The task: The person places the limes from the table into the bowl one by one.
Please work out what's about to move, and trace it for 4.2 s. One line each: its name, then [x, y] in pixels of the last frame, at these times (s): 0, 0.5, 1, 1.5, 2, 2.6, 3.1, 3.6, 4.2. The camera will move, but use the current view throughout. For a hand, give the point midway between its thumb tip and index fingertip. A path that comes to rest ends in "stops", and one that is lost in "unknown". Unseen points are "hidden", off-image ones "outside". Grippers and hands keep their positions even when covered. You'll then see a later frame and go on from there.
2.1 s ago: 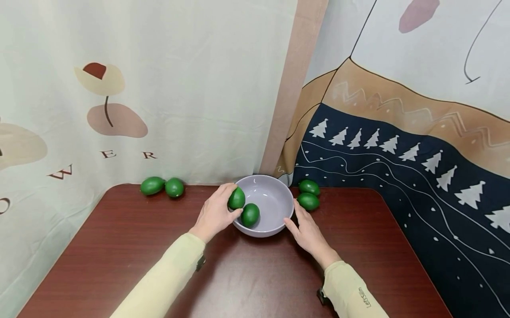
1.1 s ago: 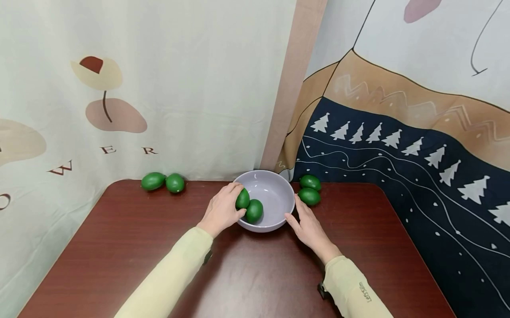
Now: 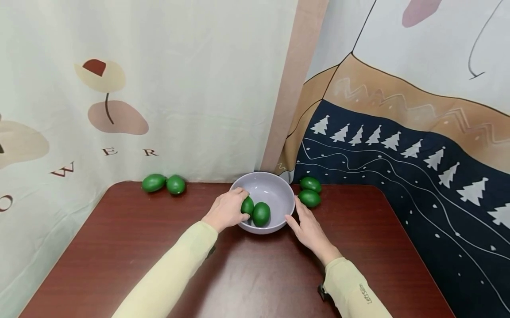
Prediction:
left hand: [241, 206] [243, 208] [245, 209] [245, 209] [245, 207] [246, 207] [245, 204] [243, 200] [236, 198]

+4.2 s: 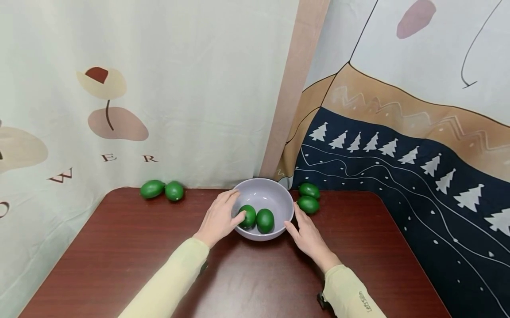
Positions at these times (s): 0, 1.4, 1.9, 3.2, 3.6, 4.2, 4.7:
left hand: [235, 203] [207, 201] [197, 199] [181, 195] [178, 194] stops

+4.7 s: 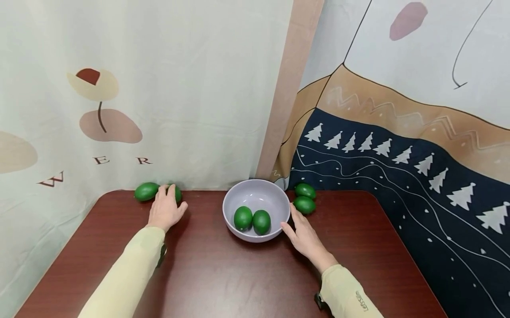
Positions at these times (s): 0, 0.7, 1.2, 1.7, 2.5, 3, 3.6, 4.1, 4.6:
green lime: [172, 193] [178, 196] [181, 200] [183, 201] [183, 203] [184, 203] [191, 200] [200, 194] [205, 192]
left hand: [171, 194] [176, 195] [177, 199] [178, 200] [178, 202] [178, 203] [186, 198] [196, 194] [202, 192]

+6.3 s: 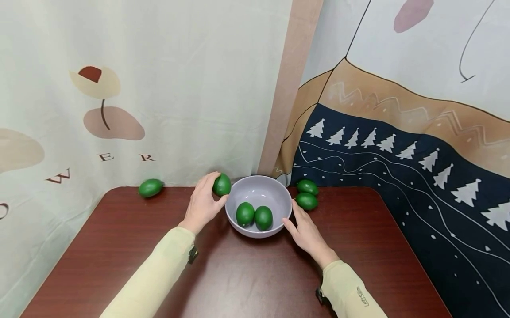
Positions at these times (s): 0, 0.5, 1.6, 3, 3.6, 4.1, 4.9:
green lime: [222, 185] [225, 185] [233, 189] [239, 196] [240, 197] [241, 199] [242, 202]
left hand: [216, 185] [220, 186] [229, 190] [234, 197] [234, 199] stops

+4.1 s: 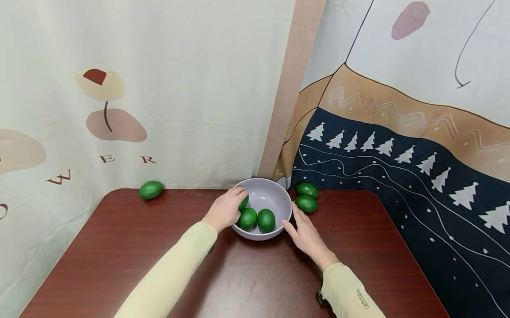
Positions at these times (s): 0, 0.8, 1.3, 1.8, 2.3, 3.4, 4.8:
left hand: [234, 202] [236, 204] [236, 205] [237, 205] [236, 203] [221, 199] [192, 200]

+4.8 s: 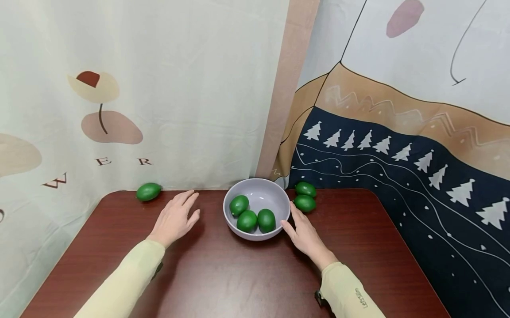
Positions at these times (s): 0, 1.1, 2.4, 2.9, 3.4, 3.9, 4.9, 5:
left hand: [190, 201] [165, 199] [150, 194] [145, 191] [143, 190] [142, 189] [144, 190] [146, 191]

